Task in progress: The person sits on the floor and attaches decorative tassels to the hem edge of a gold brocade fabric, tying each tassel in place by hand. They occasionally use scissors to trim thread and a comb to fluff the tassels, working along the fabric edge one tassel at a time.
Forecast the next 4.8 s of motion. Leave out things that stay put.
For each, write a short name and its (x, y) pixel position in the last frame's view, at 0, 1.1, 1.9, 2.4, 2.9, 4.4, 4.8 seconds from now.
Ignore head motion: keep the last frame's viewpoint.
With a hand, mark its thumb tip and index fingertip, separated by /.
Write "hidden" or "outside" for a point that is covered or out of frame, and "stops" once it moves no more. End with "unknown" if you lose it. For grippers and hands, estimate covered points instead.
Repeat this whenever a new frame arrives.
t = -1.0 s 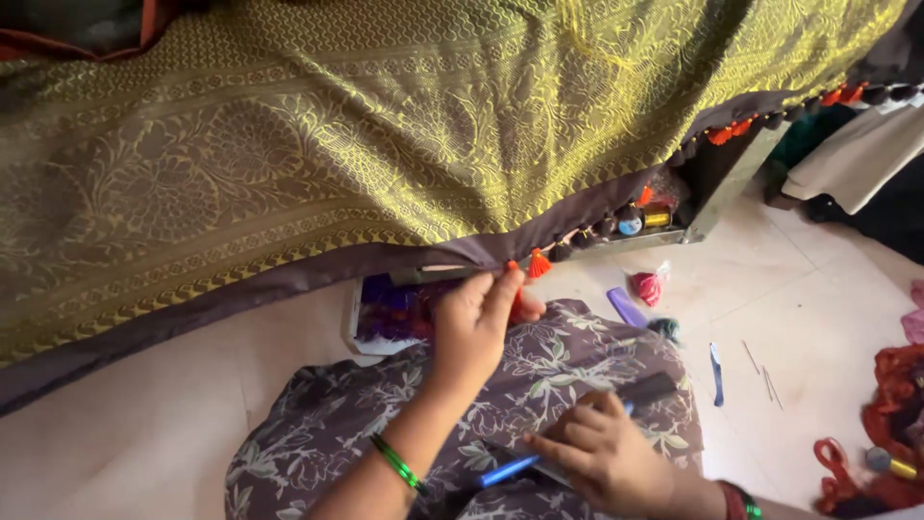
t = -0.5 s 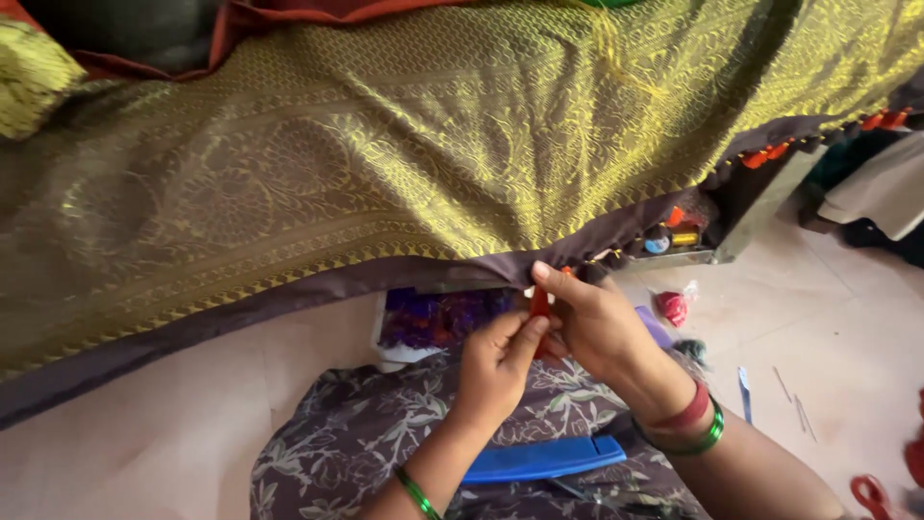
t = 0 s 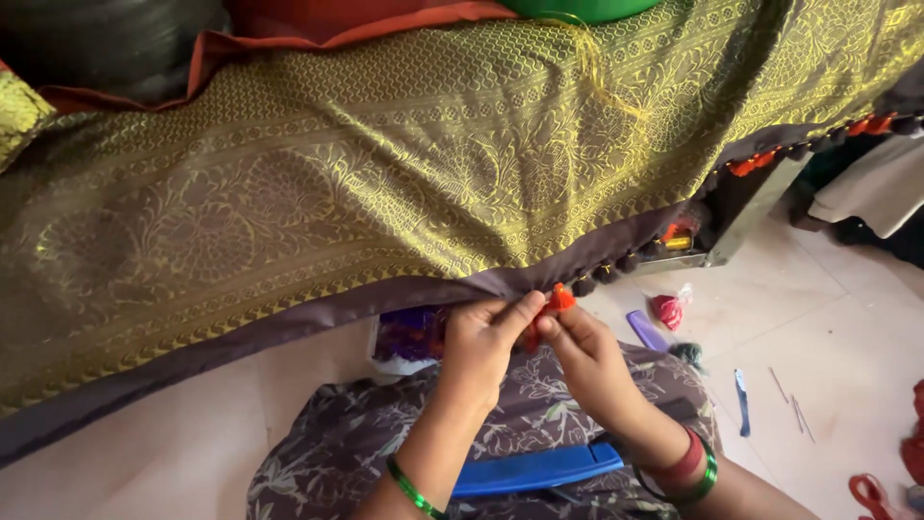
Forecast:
red thread tassel: (534, 329) (537, 318) (533, 312) (535, 318) (540, 310) hidden (517, 326)
gold brocade fabric: (440, 173) (440, 173) (440, 173) (440, 173) (440, 173) (384, 158) (385, 155)
thin gold thread: hidden (558, 266) hidden hidden (548, 327) hidden hidden
left hand: (536, 300)/(543, 312) (538, 295)/(548, 304) (517, 284)/(532, 290) (519, 289)/(534, 290) (527, 283)/(538, 293) (503, 290)/(501, 276) (522, 294)/(526, 291)
right hand: (544, 322)/(533, 322) (569, 327)/(566, 326) (721, 325)/(720, 313) (530, 359)/(514, 313) (561, 337)/(559, 325) (511, 266)/(502, 258) (529, 291)/(523, 277)

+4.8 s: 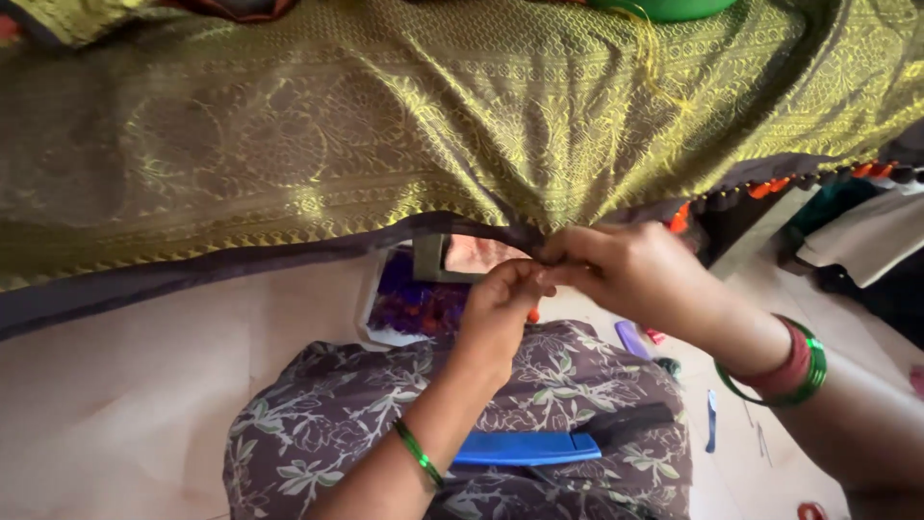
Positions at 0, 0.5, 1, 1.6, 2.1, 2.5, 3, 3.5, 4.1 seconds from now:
red thread tassel: (534, 308) (511, 288) hidden hidden hidden (551, 304) (556, 291) (556, 287) (569, 274)
gold brocade fabric: (455, 118) (463, 118) (450, 124) (464, 121) (458, 123) (480, 130) stops
thin gold thread: hidden hidden hidden hidden hidden (564, 326) (554, 273) (553, 272) (583, 286)
left hand: (544, 277)/(548, 277) (542, 275)/(536, 273) (544, 275)/(542, 272) (543, 280)/(543, 275) (534, 274)/(535, 263) (552, 285)/(556, 279) (550, 284)/(537, 275) (543, 269)/(537, 265) (573, 294)/(571, 281)
right hand: (560, 269)/(557, 255) (576, 281)/(552, 271) (557, 260)/(537, 240) (587, 302)/(565, 292) (544, 250)/(523, 238) (575, 271)/(574, 258) (567, 271)/(563, 278) (568, 274)/(566, 279) (601, 299)/(595, 292)

